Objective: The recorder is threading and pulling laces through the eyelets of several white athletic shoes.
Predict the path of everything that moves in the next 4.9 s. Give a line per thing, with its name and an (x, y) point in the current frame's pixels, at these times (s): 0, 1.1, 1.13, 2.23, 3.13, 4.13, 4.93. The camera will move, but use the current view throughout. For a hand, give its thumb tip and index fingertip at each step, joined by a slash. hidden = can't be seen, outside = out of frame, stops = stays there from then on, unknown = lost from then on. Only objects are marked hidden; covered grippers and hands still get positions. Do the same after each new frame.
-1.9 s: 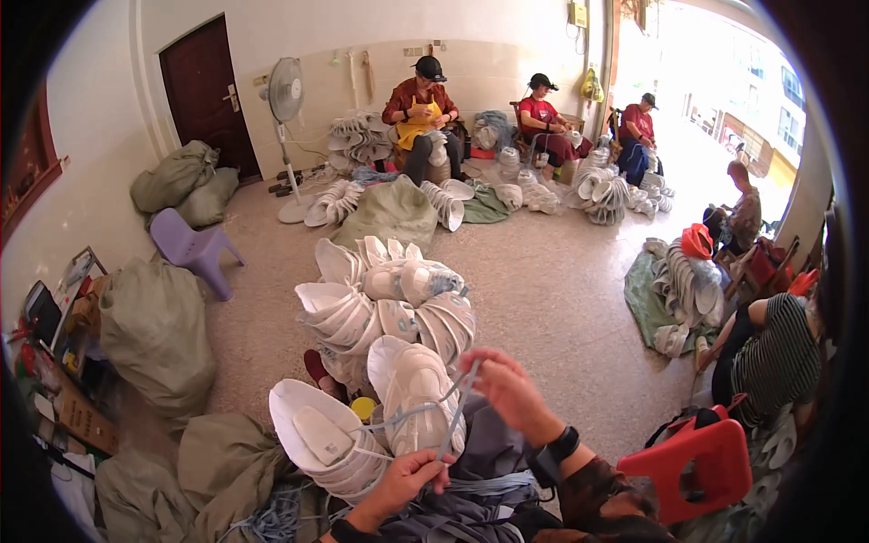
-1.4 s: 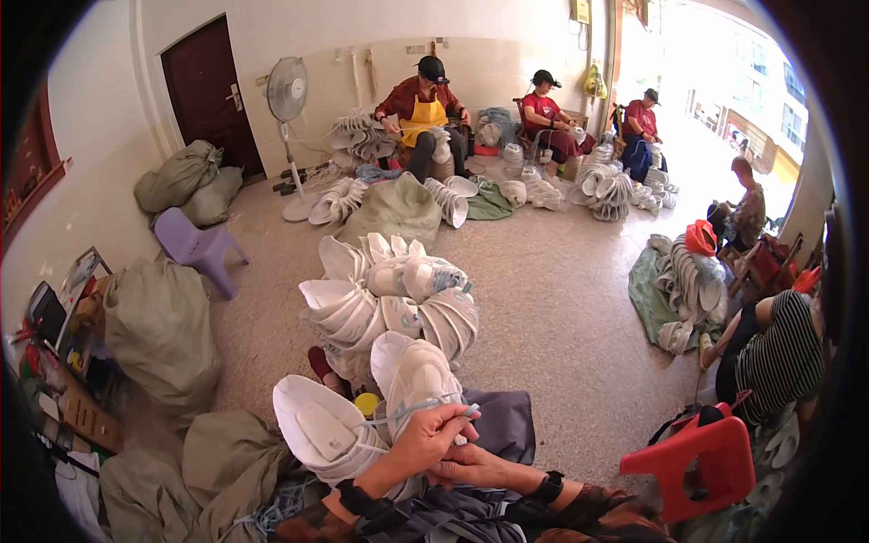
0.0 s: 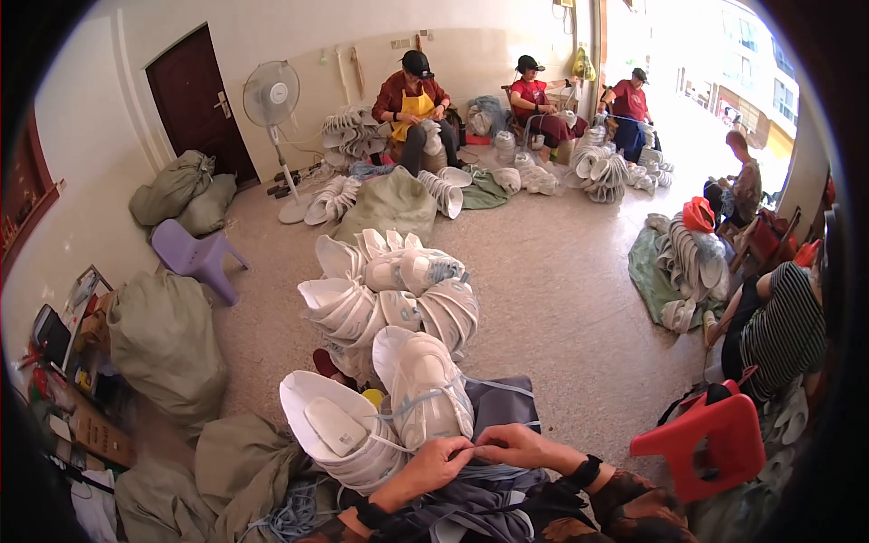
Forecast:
light blue shoelace: (441, 396) (447, 389) (443, 390) (440, 395) (438, 397) (437, 397) (421, 393)
left hand: (472, 448)/(476, 448) (451, 442)/(450, 444) (450, 441)/(449, 442) (429, 415)/(427, 412) (426, 391)/(425, 377) (429, 387)/(428, 373) (402, 384)/(392, 376)
right hand: (484, 449)/(480, 444) (503, 419)/(497, 414) (491, 420)/(485, 413) (451, 395)/(452, 397) (447, 400)/(450, 400) (440, 404)/(445, 400) (435, 400)/(431, 393)

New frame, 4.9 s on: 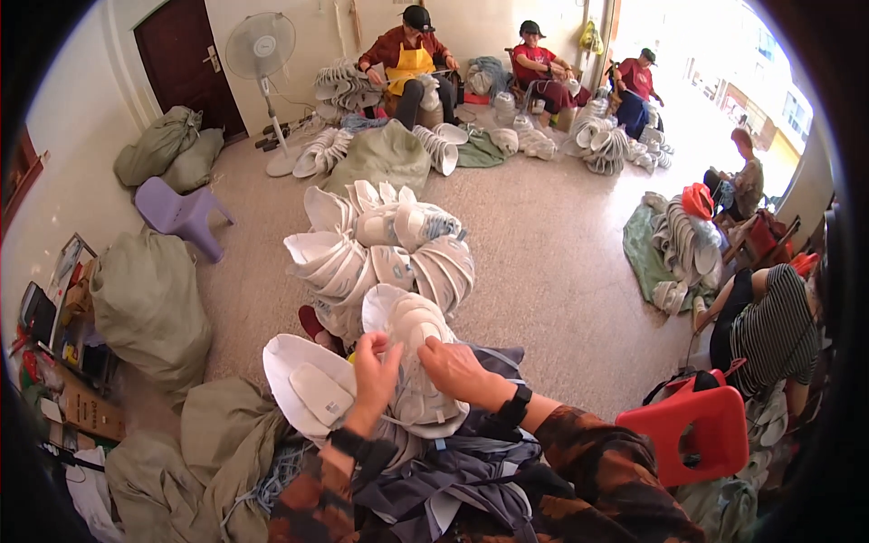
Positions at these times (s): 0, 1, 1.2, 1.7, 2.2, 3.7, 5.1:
light blue shoelace: (415, 356) (438, 366) (448, 350) (454, 358) (464, 354) (455, 359) (475, 357)
left hand: (396, 345)/(385, 335) (405, 377)/(411, 378) (389, 377)/(398, 377) (371, 376)/(369, 374) (418, 360)/(419, 359) (407, 378)/(410, 346) (408, 356)/(411, 352)
right hand: (430, 364)/(427, 355) (458, 286)/(446, 283) (542, 248)/(526, 246) (568, 303)/(551, 308) (547, 351)/(545, 343) (429, 392)/(426, 382) (412, 363)/(415, 362)

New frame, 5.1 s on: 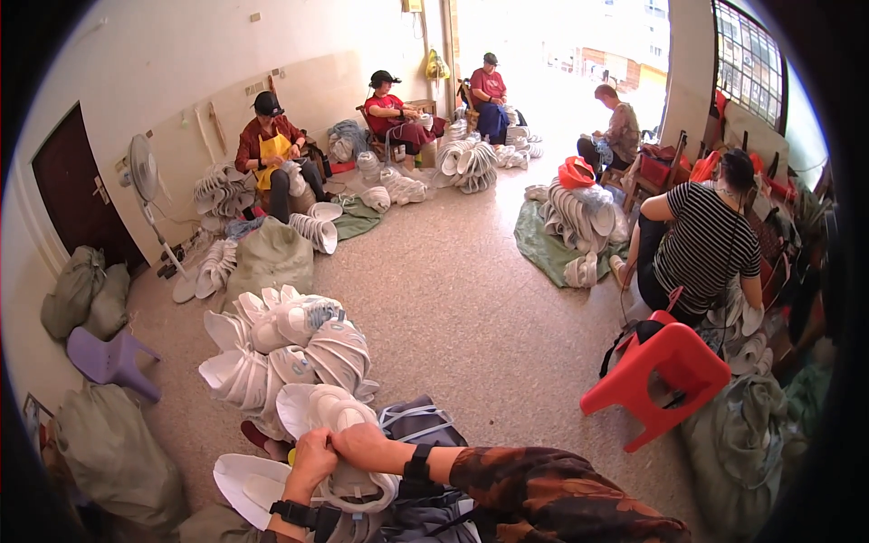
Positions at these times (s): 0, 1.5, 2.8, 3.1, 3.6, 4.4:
light blue shoelace: (394, 421) (377, 457) (355, 447) (347, 454) (359, 436) (354, 446)
left hand: (332, 442)/(334, 438) (350, 472)/(356, 465) (356, 530)/(355, 527) (335, 476)/(336, 475) (352, 453)/(354, 450) (338, 451)/(345, 446)
right hand: (341, 447)/(344, 444) (357, 450)/(363, 431) (370, 406)/(369, 388) (395, 466)/(389, 437) (384, 446)/(370, 433) (361, 441)/(350, 438)

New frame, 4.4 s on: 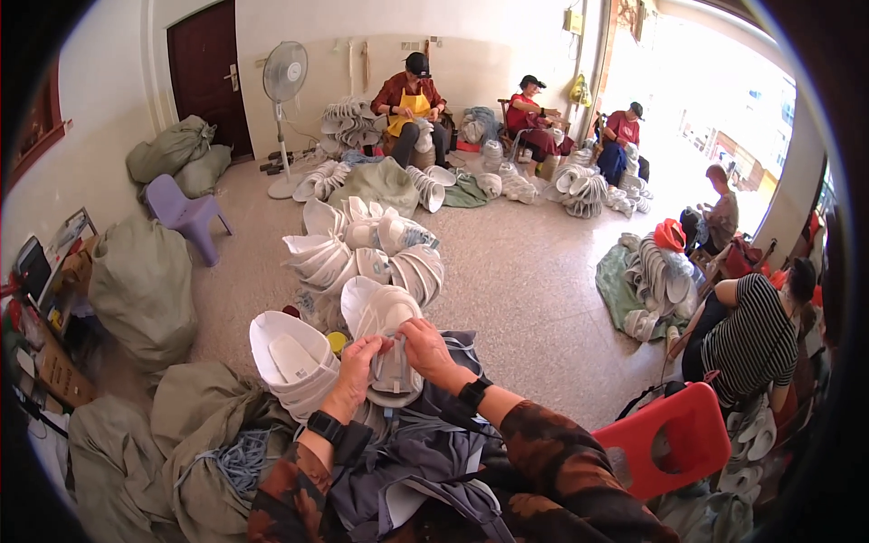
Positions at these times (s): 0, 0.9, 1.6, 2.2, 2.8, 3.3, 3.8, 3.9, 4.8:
light blue shoelace: (395, 342) (401, 326) (402, 334) (418, 320) (407, 328) (392, 367) (383, 349) (389, 354) (396, 348)
left hand: (378, 340)/(387, 339) (391, 330)/(395, 328) (400, 339)/(399, 339) (415, 328)/(421, 312) (402, 328)/(411, 341) (384, 373)/(394, 386) (374, 354)/(385, 364) (380, 369)/(389, 380) (409, 417)/(400, 417)
right hand: (403, 340)/(396, 333) (404, 322)/(383, 324) (400, 327)/(381, 329) (417, 316)/(397, 318) (413, 334)/(396, 318) (409, 330)/(393, 323) (404, 310)/(408, 315) (403, 304)/(407, 310) (410, 415)/(395, 395)

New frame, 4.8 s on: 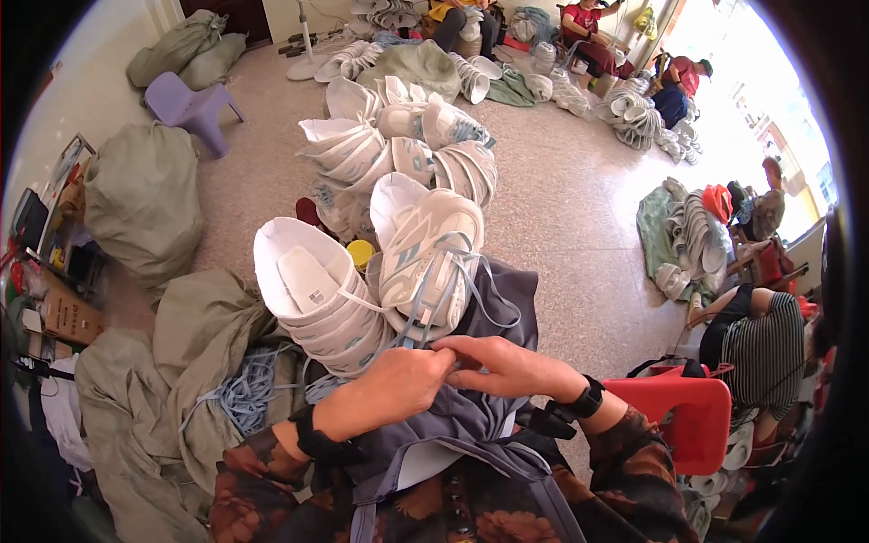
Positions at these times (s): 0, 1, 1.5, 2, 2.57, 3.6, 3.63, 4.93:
white athletic shoe upper with blue stripes: (432, 263) (418, 250) (419, 253) (421, 258) (426, 252) (428, 255) (429, 255) (424, 266)
light blue shoelace: (443, 281) (444, 244) (459, 264) (446, 256) (436, 256) (428, 267) (428, 267) (433, 293)
left hand: (448, 371)/(437, 369) (447, 320)/(447, 312) (449, 319)/(449, 310) (449, 320)/(450, 309) (449, 316)/(446, 309) (432, 362)/(442, 388) (432, 360)/(442, 385) (458, 411)/(459, 433)
right hand: (453, 375)/(436, 344) (454, 252)/(448, 242) (441, 239)/(444, 239) (389, 197)/(386, 194) (471, 234)/(471, 217) (449, 199)/(453, 188) (446, 198)/(450, 186) (443, 217)/(451, 212)

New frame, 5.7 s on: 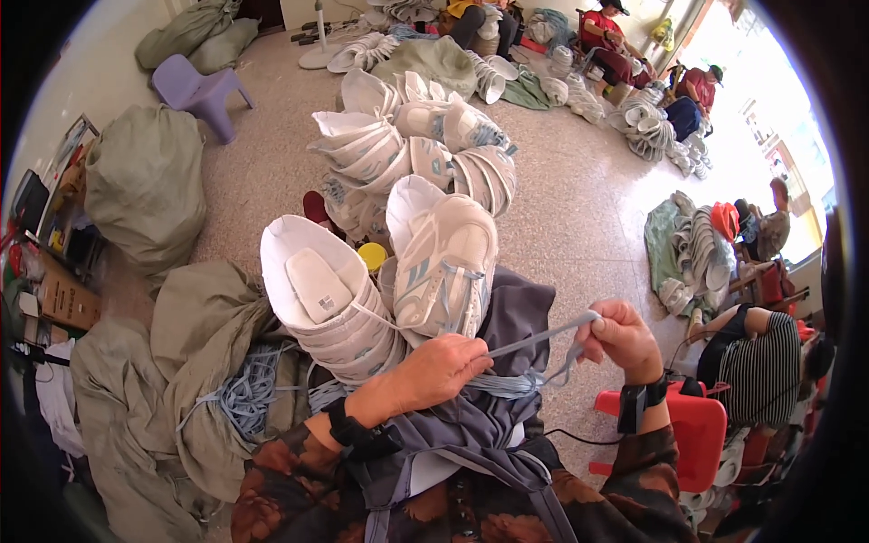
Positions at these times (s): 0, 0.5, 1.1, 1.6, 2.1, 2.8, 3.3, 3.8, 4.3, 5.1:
light blue shoelace: (509, 346) (471, 325) (449, 338) (463, 310) (462, 300) stops
left hand: (492, 365)/(479, 362) (475, 350)/(467, 369) (443, 379)/(442, 403) (458, 342)/(450, 335) (457, 328)/(450, 320) stops
right hand: (578, 330)/(567, 339) (451, 223)/(467, 214) (453, 224)/(462, 219) (500, 308)/(509, 283) (499, 297)/(509, 276) stops

